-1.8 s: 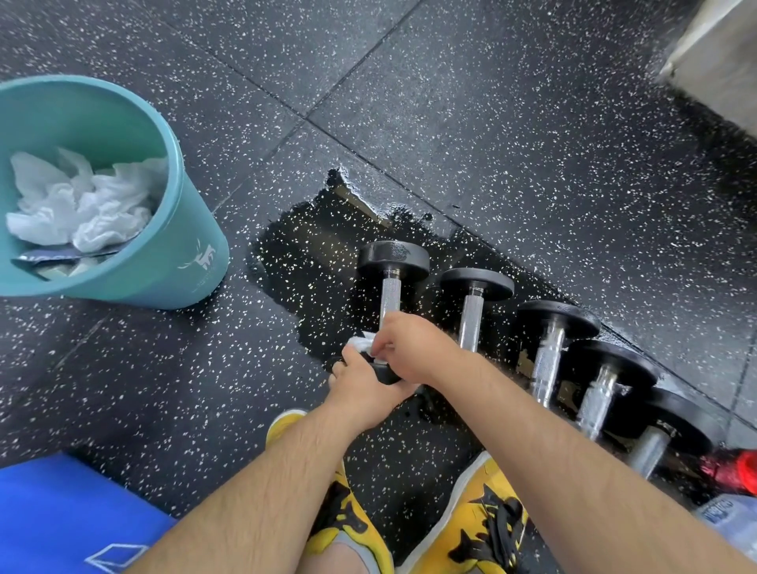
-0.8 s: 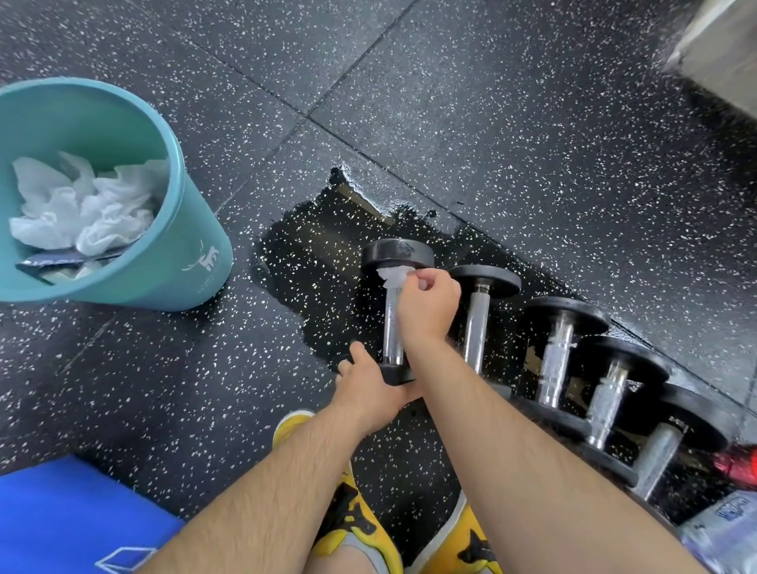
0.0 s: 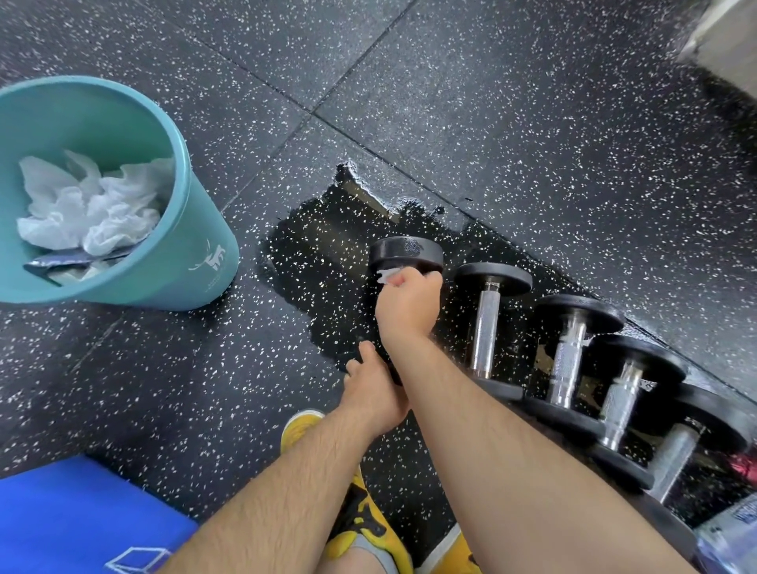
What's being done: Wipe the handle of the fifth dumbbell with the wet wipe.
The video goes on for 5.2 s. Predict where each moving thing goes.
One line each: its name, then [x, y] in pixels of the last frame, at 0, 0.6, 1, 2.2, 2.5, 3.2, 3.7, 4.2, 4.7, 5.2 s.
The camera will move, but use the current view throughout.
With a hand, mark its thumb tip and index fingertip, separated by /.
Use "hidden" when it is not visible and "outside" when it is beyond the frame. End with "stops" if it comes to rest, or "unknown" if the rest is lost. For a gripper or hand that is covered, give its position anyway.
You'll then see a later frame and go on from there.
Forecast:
white wet wipe: [388, 276] [396, 277] [418, 282] [409, 285] [390, 294] [397, 285] [399, 283] [399, 290] [400, 285] [400, 283]
left hand: [409, 389]/[378, 359] [417, 388]/[379, 359] [440, 385]/[381, 353] [447, 385]/[382, 355] [444, 385]/[380, 352] [438, 387]/[380, 355] [438, 386]/[375, 350] [447, 385]/[376, 350] [444, 385]/[381, 352] [439, 386]/[376, 350]
right hand: [398, 285]/[389, 284] [398, 275]/[427, 273] [421, 286]/[417, 286] [403, 271]/[398, 286] [405, 265]/[412, 276] [415, 265]/[407, 283] [398, 272]/[404, 289] [413, 271]/[399, 291] [404, 295]/[411, 295] [390, 293]/[401, 310]

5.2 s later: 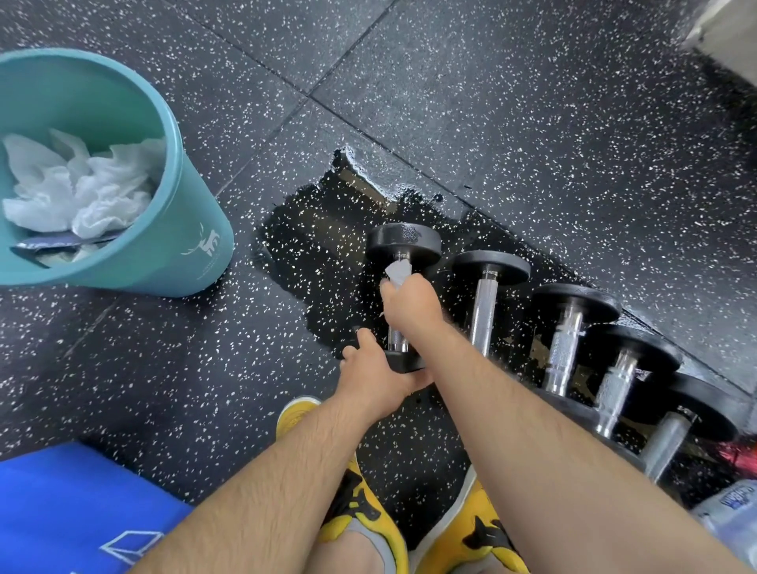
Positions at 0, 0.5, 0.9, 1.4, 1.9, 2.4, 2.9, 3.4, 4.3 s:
white wet wipe: [397, 272] [386, 292] [384, 295] [405, 307] [390, 320] [386, 312] [381, 324] [386, 338] [414, 319]
right hand: [386, 282]/[398, 299] [393, 296]/[406, 299] [397, 283]/[402, 295] [420, 319]/[403, 317] [415, 318]/[410, 321] [394, 325]/[391, 332] [387, 340]/[397, 347] [395, 330]/[385, 328] [415, 324]/[405, 314]

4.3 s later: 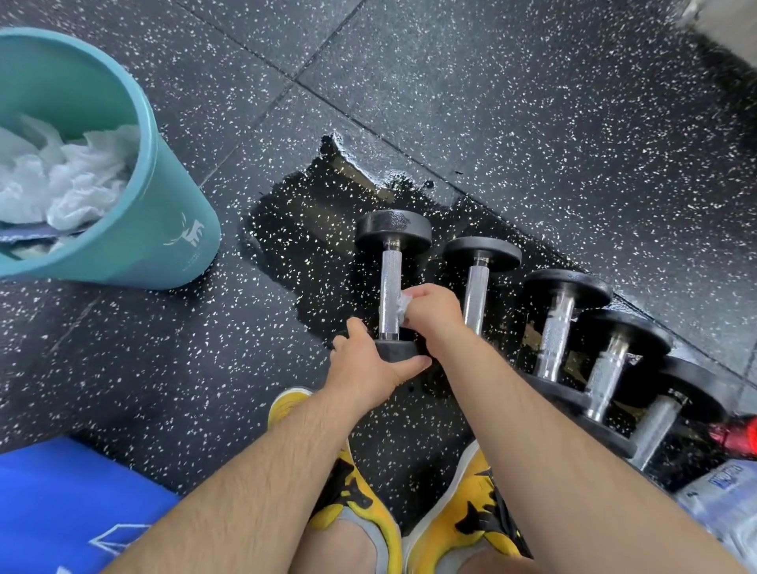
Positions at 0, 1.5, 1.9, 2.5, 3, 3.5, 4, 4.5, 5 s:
white wet wipe: [405, 307] hidden [363, 293] [368, 300] [368, 293] [379, 325] [398, 327] [402, 331] [403, 331]
right hand: [406, 312]/[396, 302] [375, 308]/[379, 307] [382, 290]/[378, 288] [380, 290]/[382, 304] [383, 282]/[381, 289] [375, 321]/[373, 326] [412, 324]/[406, 312] [412, 328]/[410, 322] [410, 317]/[421, 331]

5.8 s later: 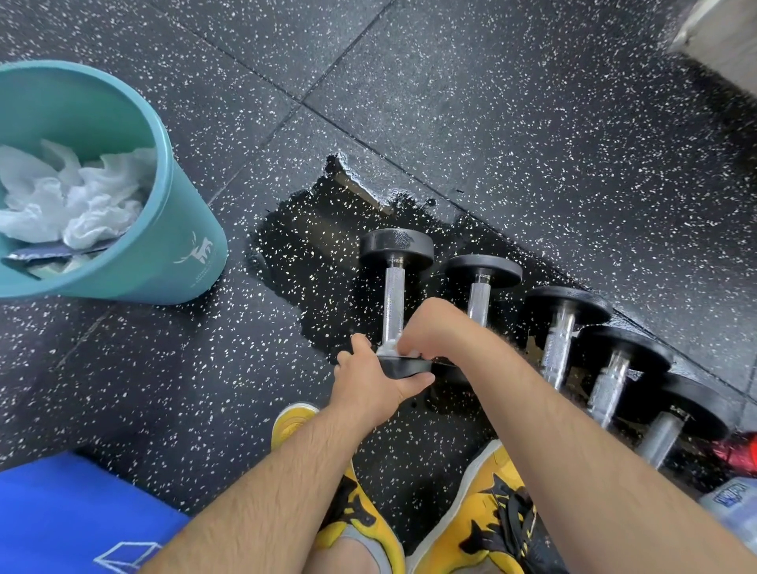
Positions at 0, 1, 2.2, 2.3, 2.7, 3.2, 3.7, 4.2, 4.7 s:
white wet wipe: [392, 349] [401, 323] [390, 333] [395, 336] [402, 334] [376, 329] [391, 335] [382, 334] [381, 326]
left hand: [434, 377]/[375, 351] [435, 378]/[370, 346] [429, 380]/[369, 346] [433, 379]/[370, 346] [434, 377]/[373, 349] [418, 383]/[372, 349] [436, 378]/[373, 351] [428, 380]/[374, 350] [430, 381]/[376, 352]
right hand: [413, 346]/[422, 351] [418, 295]/[422, 316] [396, 334]/[399, 333] [416, 337]/[405, 335] [390, 333]/[417, 307] [372, 324]/[402, 323] [394, 329]/[414, 320] [379, 338]/[396, 335] [378, 338]/[388, 338]

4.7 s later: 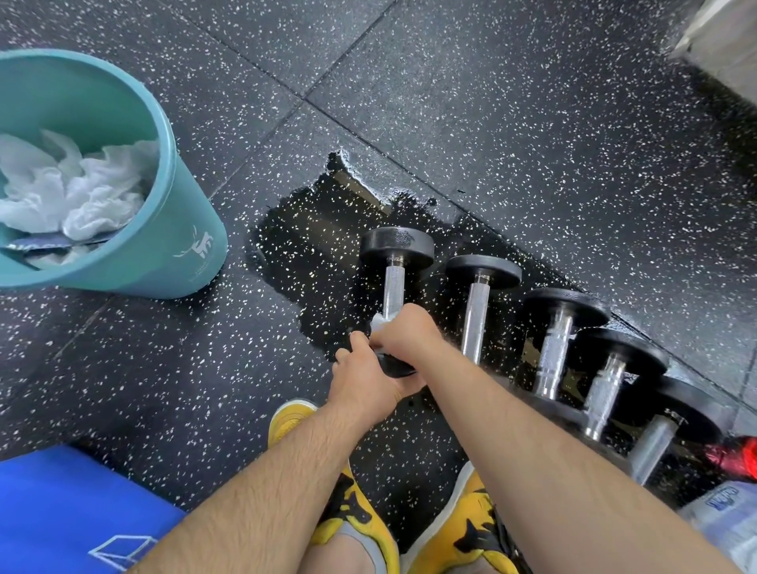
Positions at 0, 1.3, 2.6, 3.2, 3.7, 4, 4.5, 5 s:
white wet wipe: [380, 323] [392, 307] [396, 289] [377, 310] [385, 302] [387, 283] [403, 275] [393, 281]
left hand: [427, 379]/[374, 349] [413, 379]/[369, 346] [425, 380]/[373, 353] [436, 374]/[374, 350] [406, 379]/[370, 353] stops
right hand: [377, 335]/[387, 335] [381, 310]/[407, 301] [389, 282]/[430, 291] [384, 290]/[382, 303] [391, 291]/[404, 318] [374, 284]/[378, 294] [405, 276]/[394, 273] [413, 272]/[395, 283]

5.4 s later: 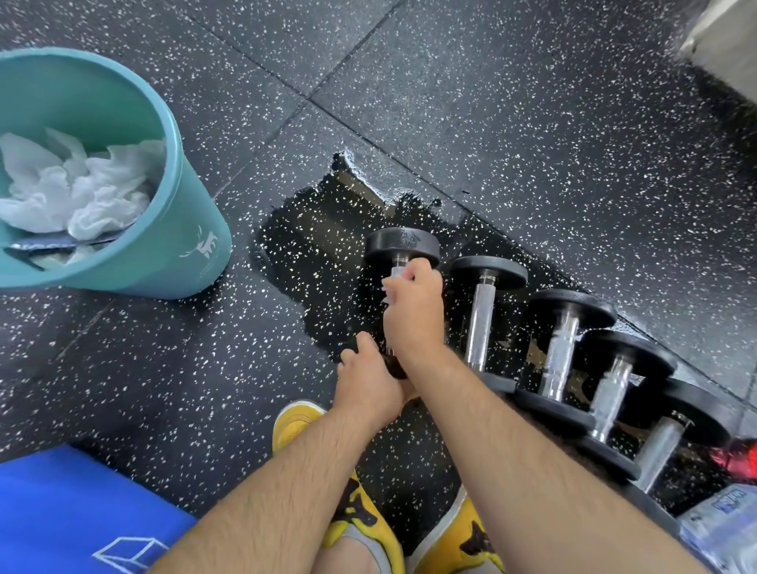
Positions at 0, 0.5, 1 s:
left hand: [412, 381]/[377, 355] [438, 382]/[375, 360] [385, 274]/[392, 252]
right hand: [402, 299]/[389, 296] [398, 323]/[381, 321] [396, 274]/[389, 251]

